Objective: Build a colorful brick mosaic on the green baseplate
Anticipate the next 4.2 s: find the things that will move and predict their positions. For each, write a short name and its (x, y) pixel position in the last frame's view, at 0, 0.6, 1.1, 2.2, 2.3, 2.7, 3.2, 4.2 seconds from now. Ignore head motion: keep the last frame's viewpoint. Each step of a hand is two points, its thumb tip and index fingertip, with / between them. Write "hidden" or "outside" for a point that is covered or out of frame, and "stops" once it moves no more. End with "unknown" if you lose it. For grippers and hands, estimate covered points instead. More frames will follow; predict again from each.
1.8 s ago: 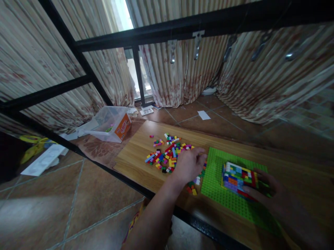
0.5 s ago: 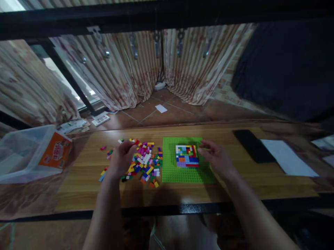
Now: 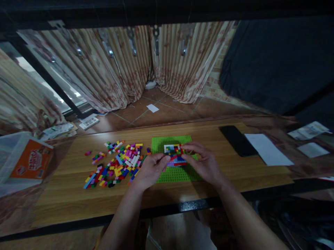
left hand: (170, 157)/(165, 170) (160, 152)/(162, 157) (165, 154)/(167, 154) (165, 154)/(168, 154) (163, 153)/(167, 153) (121, 151)/(126, 149) (114, 146)/(109, 139) (125, 149)/(128, 144)
right hand: (183, 156)/(180, 150) (173, 155)/(171, 154) (176, 153)/(177, 148) stops

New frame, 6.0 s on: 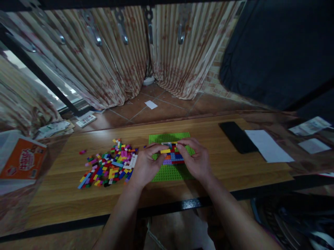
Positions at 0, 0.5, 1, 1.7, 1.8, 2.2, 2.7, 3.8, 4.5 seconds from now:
left hand: (164, 153)/(169, 149) (157, 153)/(161, 143) (162, 153)/(162, 149) (165, 152)/(164, 149) (165, 152)/(163, 149) (165, 152)/(163, 148) (164, 152)/(163, 149) (110, 144)/(111, 142) (81, 151)/(83, 148)
right hand: (179, 146)/(176, 145) (171, 153)/(168, 154) (169, 154)/(169, 153) (167, 154)/(169, 153) (167, 154)/(169, 152) (172, 149)/(172, 144) (171, 151)/(171, 145) (185, 143)/(185, 141) (136, 184)/(132, 184)

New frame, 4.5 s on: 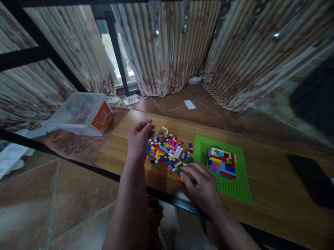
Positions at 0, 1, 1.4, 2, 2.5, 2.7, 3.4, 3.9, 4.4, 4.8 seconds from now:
short yellow brick: (182, 178) (179, 177) (198, 174) (223, 163) (218, 162) (218, 162) (219, 161) (217, 160) (218, 160) (219, 163)
left hand: (154, 124)/(153, 123) (158, 126)/(155, 123) (175, 131)/(171, 128) (215, 162)/(219, 166) (216, 166)/(221, 167) (217, 166)/(221, 167) (216, 164)/(220, 169) (215, 165)/(219, 169) (215, 164)/(219, 170) (196, 146)/(198, 147)
right hand: (184, 173)/(180, 170) (182, 178)/(182, 181) (204, 174)/(200, 175) (231, 165)/(226, 163) (226, 160)/(219, 161) (228, 162)/(220, 160) (227, 162)/(222, 159) (223, 161)/(222, 159) (222, 161)/(220, 158) (243, 160)/(237, 159)

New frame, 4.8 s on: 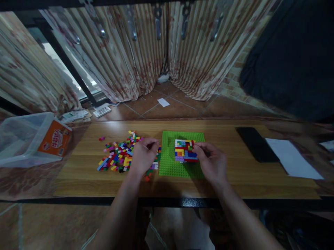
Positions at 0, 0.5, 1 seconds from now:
left hand: (157, 144)/(161, 145) (123, 156)/(127, 156) (142, 166)/(151, 161)
right hand: (195, 146)/(193, 147) (190, 150)/(190, 150) (186, 152)/(185, 152)

